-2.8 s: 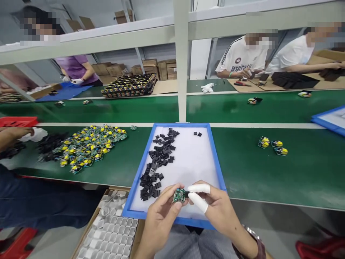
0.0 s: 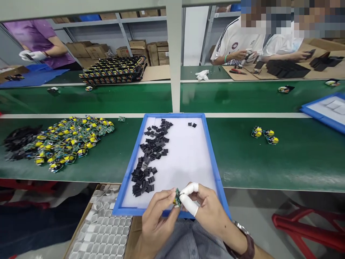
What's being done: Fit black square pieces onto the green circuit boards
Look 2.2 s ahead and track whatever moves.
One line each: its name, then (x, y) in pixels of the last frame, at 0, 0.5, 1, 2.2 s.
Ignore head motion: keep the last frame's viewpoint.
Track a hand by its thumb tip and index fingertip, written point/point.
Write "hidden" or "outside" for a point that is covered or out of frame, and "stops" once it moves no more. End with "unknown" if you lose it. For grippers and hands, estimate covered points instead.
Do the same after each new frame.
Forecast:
green circuit board with yellow component: (177, 198) (180, 196) (184, 194) (180, 201)

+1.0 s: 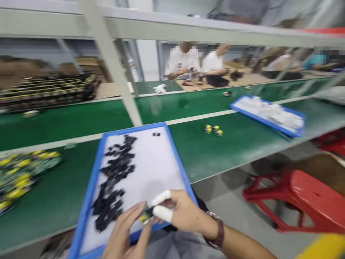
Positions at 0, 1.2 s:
green circuit board with yellow component: (147, 214) (143, 223)
left hand: (147, 221)/(143, 209) (143, 227)/(140, 214)
right hand: (149, 217)/(147, 212) (150, 231)/(141, 222)

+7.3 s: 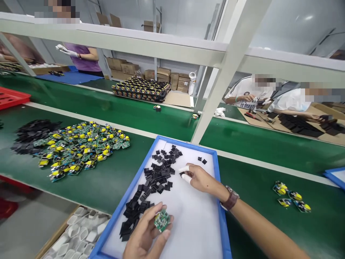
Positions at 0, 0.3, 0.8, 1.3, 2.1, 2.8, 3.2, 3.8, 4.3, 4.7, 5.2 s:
green circuit board with yellow component: hidden (175, 220) (202, 250) (206, 251) (206, 249) (206, 256) (208, 258) outside outside outside outside
black square piece: (182, 173) (201, 203) (221, 247) (215, 246) (213, 246) (211, 254) (212, 257) outside outside hidden hidden
right hand: (185, 177)/(181, 178) (205, 204)/(200, 201) (227, 251)/(227, 248) (219, 254)/(222, 250) outside/(213, 255) outside/(213, 257) outside outside outside outside/(219, 255) outside

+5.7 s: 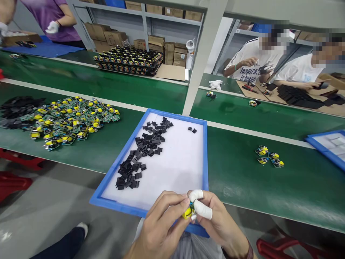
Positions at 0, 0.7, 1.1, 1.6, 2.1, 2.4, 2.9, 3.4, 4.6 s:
green circuit board with yellow component: (189, 211) (188, 208) (183, 204) (184, 201) (184, 200) (185, 200) (187, 201) (185, 200) (185, 196)
black square piece: hidden (192, 207) (189, 203) (189, 200) (189, 200) (189, 199) (190, 202) (188, 198) (189, 193)
left hand: (184, 214)/(193, 206) (181, 213)/(191, 202) (182, 212)/(182, 202) (179, 208)/(183, 200) (179, 207)/(185, 199) (180, 207)/(185, 199) (180, 208)/(189, 199) (180, 207)/(188, 198) (181, 203)/(188, 191)
right hand: (195, 206)/(190, 202) (193, 213)/(194, 205) (189, 209)/(193, 205) (190, 206)/(191, 205) (192, 204)/(188, 197) (193, 205)/(187, 199) (194, 205)/(185, 203) (193, 202)/(189, 208) (192, 200)/(189, 193)

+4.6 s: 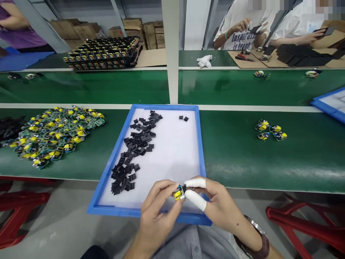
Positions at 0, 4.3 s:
green circuit board with yellow component: (179, 192) (284, 134)
left hand: (177, 199)/(180, 187) (145, 178)/(149, 167)
right hand: (187, 194)/(183, 188) (184, 154)/(176, 156)

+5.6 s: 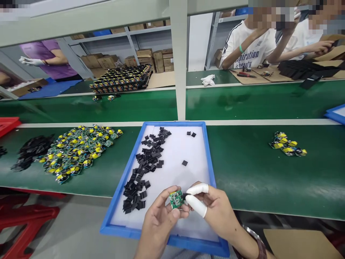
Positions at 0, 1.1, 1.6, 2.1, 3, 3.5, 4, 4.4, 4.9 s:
green circuit board with yellow component: (176, 199) (179, 204) hidden hidden (184, 215) (186, 213) stops
black square piece: (184, 196) (184, 202) (186, 200) (189, 198) (191, 217) (190, 213) (189, 210) stops
left hand: (179, 205)/(179, 189) (173, 201)/(179, 193) unknown
right hand: (188, 199)/(188, 198) (188, 207)/(181, 203) (186, 204)/(182, 201) (195, 207)/(190, 207) (199, 225)/(189, 226) (196, 220)/(185, 217) (195, 216)/(185, 213) (195, 212)/(187, 205) (195, 216)/(187, 213)

